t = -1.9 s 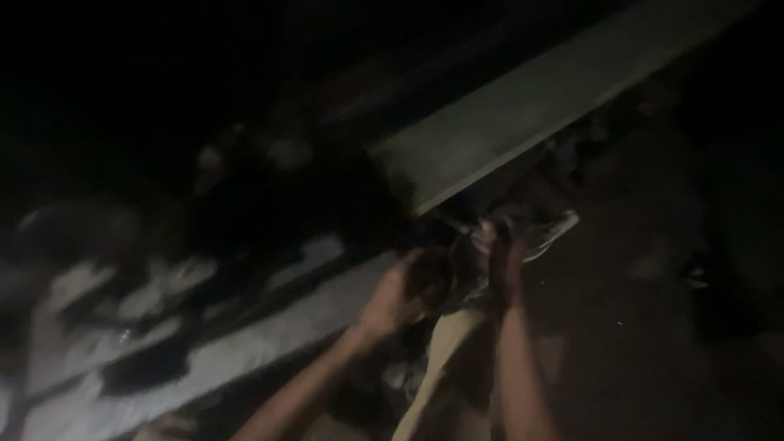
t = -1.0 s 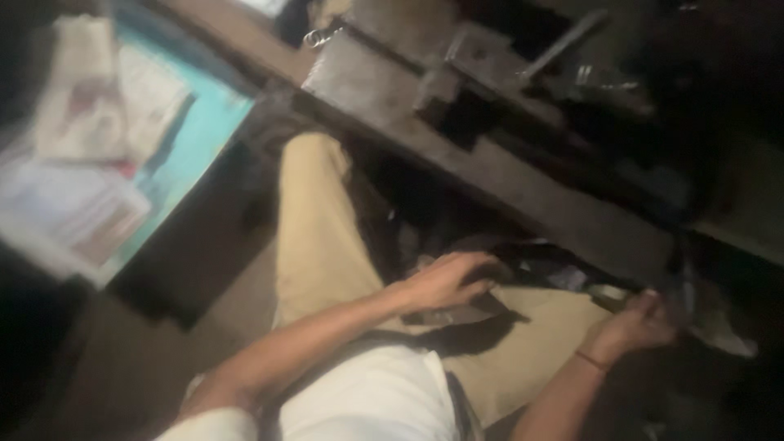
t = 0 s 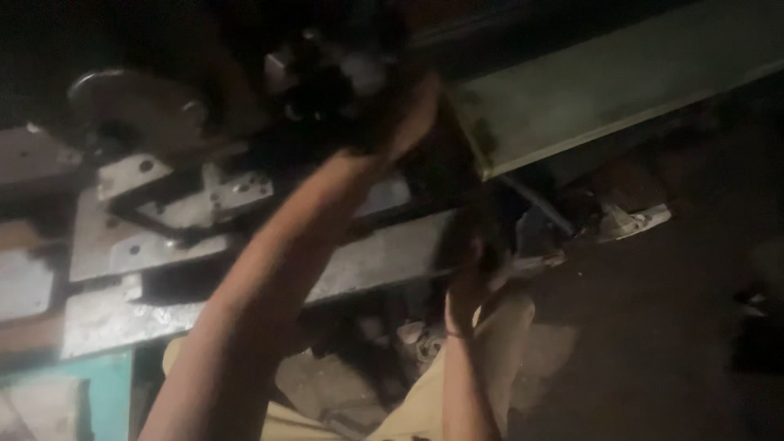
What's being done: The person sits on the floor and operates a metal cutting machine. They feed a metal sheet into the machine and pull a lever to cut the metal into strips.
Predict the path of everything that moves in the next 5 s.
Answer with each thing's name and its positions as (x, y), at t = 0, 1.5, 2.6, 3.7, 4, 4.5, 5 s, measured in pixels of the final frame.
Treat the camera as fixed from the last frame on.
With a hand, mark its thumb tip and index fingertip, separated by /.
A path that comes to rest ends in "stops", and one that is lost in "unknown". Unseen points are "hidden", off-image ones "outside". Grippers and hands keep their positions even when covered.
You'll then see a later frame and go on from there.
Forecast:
long dark metal sheet: hidden hidden (454, 314) (478, 251) (499, 220) (500, 115) (494, 92)
left hand: (438, 131)/(431, 119) (434, 122)/(429, 78) (400, 391)/(412, 336) (293, 373)/(330, 332) (353, 305)/(408, 334) (377, 182)/(409, 179) (370, 173)/(368, 156)
right hand: (481, 251)/(478, 235) (469, 248)/(475, 232) (504, 279)/(496, 238) (572, 209)/(574, 197) (564, 192)/(571, 182) (601, 88)/(574, 72) (591, 83)/(577, 66)

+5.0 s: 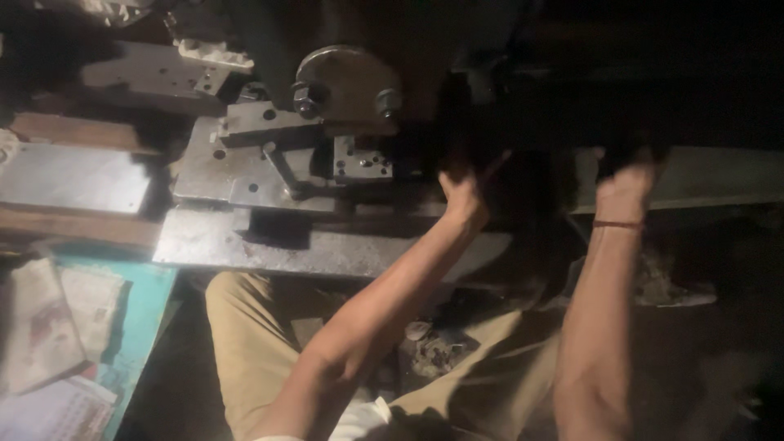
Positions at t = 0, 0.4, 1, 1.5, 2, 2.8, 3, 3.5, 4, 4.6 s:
long dark metal sheet: (588, 120) (590, 111) (594, 121) (562, 138) (568, 137) (555, 123) (559, 122) (584, 130) (600, 139) (605, 144)
left hand: (471, 153)/(469, 141) (469, 146)/(467, 134) (466, 155)/(482, 168) (450, 157)/(465, 155) (449, 166)/(470, 175) (452, 168)/(473, 176) (452, 169)/(472, 180) (459, 170)/(473, 183) (466, 171)/(480, 169) (469, 174)/(485, 180)
right hand: (663, 135)/(652, 121) (657, 120)/(640, 94) (604, 142)/(600, 132) (582, 151)/(571, 133) (579, 162)/(568, 145) (578, 154)/(574, 134) (537, 162)/(553, 136) (606, 173)/(579, 141) (608, 172)/(592, 147) (598, 168)/(590, 141)

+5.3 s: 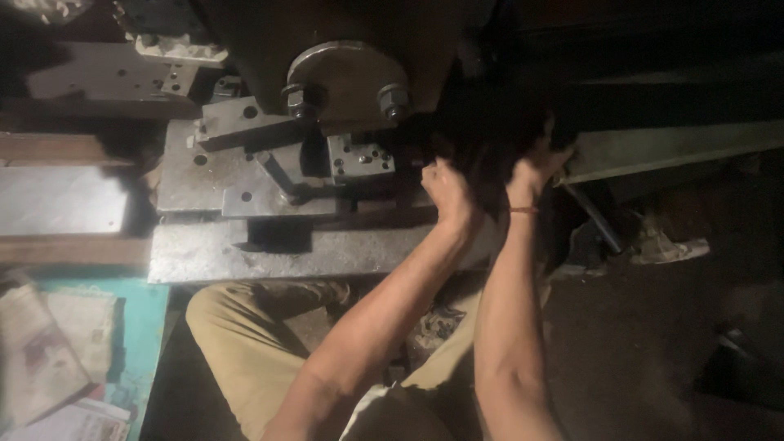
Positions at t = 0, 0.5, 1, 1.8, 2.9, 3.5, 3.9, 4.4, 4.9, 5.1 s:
long dark metal sheet: (564, 110) (558, 103) (559, 105) (547, 99) (555, 99) (549, 103) (547, 102) (553, 104) (566, 106) (561, 105)
left hand: (440, 147)/(458, 151) (442, 149)/(452, 149) (447, 141)/(463, 148) (470, 156)/(475, 153) (454, 158)/(471, 166) (455, 155)/(468, 160) (455, 154)/(462, 158) (463, 150)/(477, 143) (474, 161)/(462, 160) (469, 165)/(467, 160)
right hand: (576, 139)/(550, 110) (562, 137)/(563, 117) (562, 137)/(548, 110) (616, 110)/(598, 91) (618, 109)/(597, 94) (615, 112)/(603, 93) (629, 112)/(614, 94) (659, 105)/(645, 92) (638, 110)/(628, 95) (641, 109)/(626, 93)

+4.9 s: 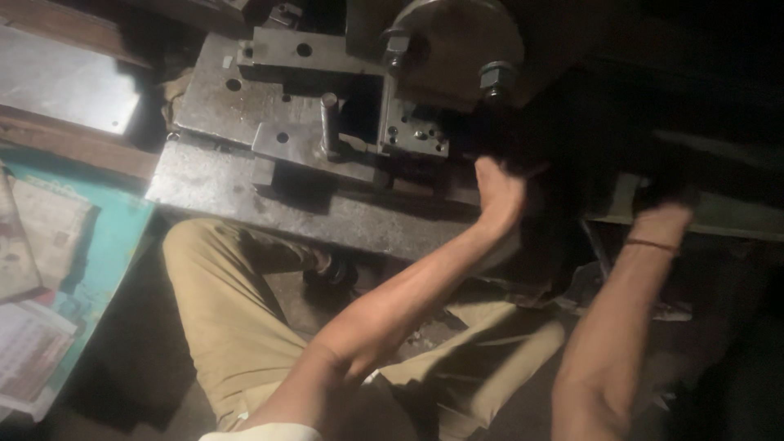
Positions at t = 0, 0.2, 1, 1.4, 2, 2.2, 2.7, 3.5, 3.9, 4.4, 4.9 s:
left hand: (514, 169)/(500, 164) (508, 171)/(504, 166) (497, 164)/(502, 168) (501, 161)/(504, 163) (509, 168)/(506, 166) (501, 169)/(500, 169) (504, 159)/(505, 164) (497, 160)/(505, 173) stops
right hand: (682, 160)/(674, 143) (690, 160)/(677, 140) (712, 166)/(690, 141) (710, 167)/(689, 142) (690, 154)/(676, 141) (694, 153)/(677, 134) (702, 157)/(683, 134) (704, 161)/(687, 141) (705, 162)/(692, 142) (692, 162)/(681, 146) (698, 159)/(683, 141)

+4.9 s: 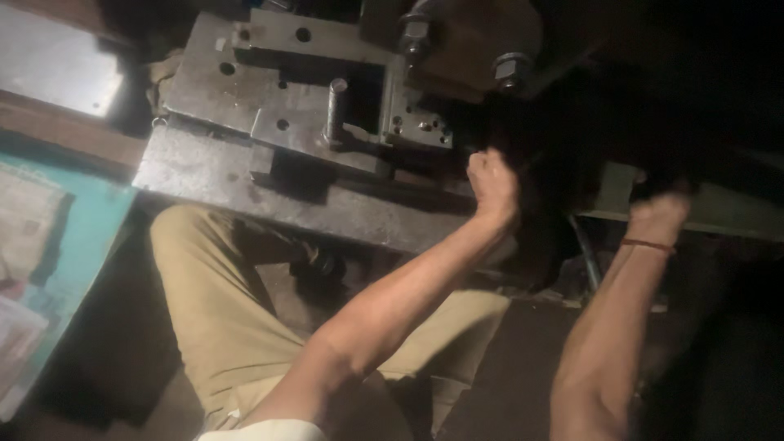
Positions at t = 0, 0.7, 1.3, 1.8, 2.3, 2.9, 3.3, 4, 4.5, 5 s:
long dark metal sheet: (612, 125) (613, 126) (615, 126) (599, 125) (595, 133) (582, 139) (570, 140) (566, 132) stops
left hand: (493, 149)/(500, 162) (493, 152)/(499, 164) (501, 161)/(498, 155) (491, 144)/(507, 157) (492, 269)/(499, 250) (390, 73)/(380, 51) (391, 70)/(382, 51) (397, 66)/(380, 30) (397, 64)/(394, 47) (399, 65)/(379, 24)
right hand: (685, 160)/(672, 143) (688, 166)/(677, 145) (688, 157)/(674, 140) (613, 145)/(601, 130) (612, 163)/(602, 143) (617, 163)/(605, 141) (596, 156)/(585, 134) (588, 146)/(583, 132) (588, 145)/(583, 130) (595, 149)/(594, 132)

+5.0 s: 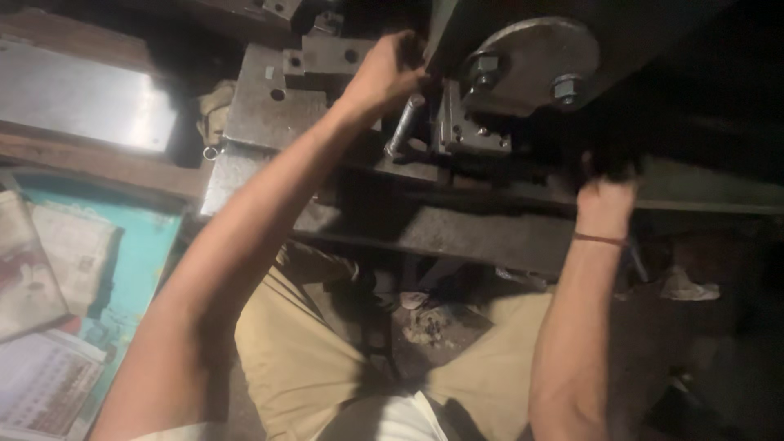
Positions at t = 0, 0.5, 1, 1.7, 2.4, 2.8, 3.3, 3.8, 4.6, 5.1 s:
right hand: (629, 150)/(628, 132) (659, 155)/(648, 127) (637, 137)/(630, 121) (637, 148)/(631, 134) (640, 146)/(632, 127) (651, 153)/(641, 134) (669, 143)/(654, 122) (665, 142)/(649, 124) (643, 141)/(641, 127) (647, 154)/(639, 132)

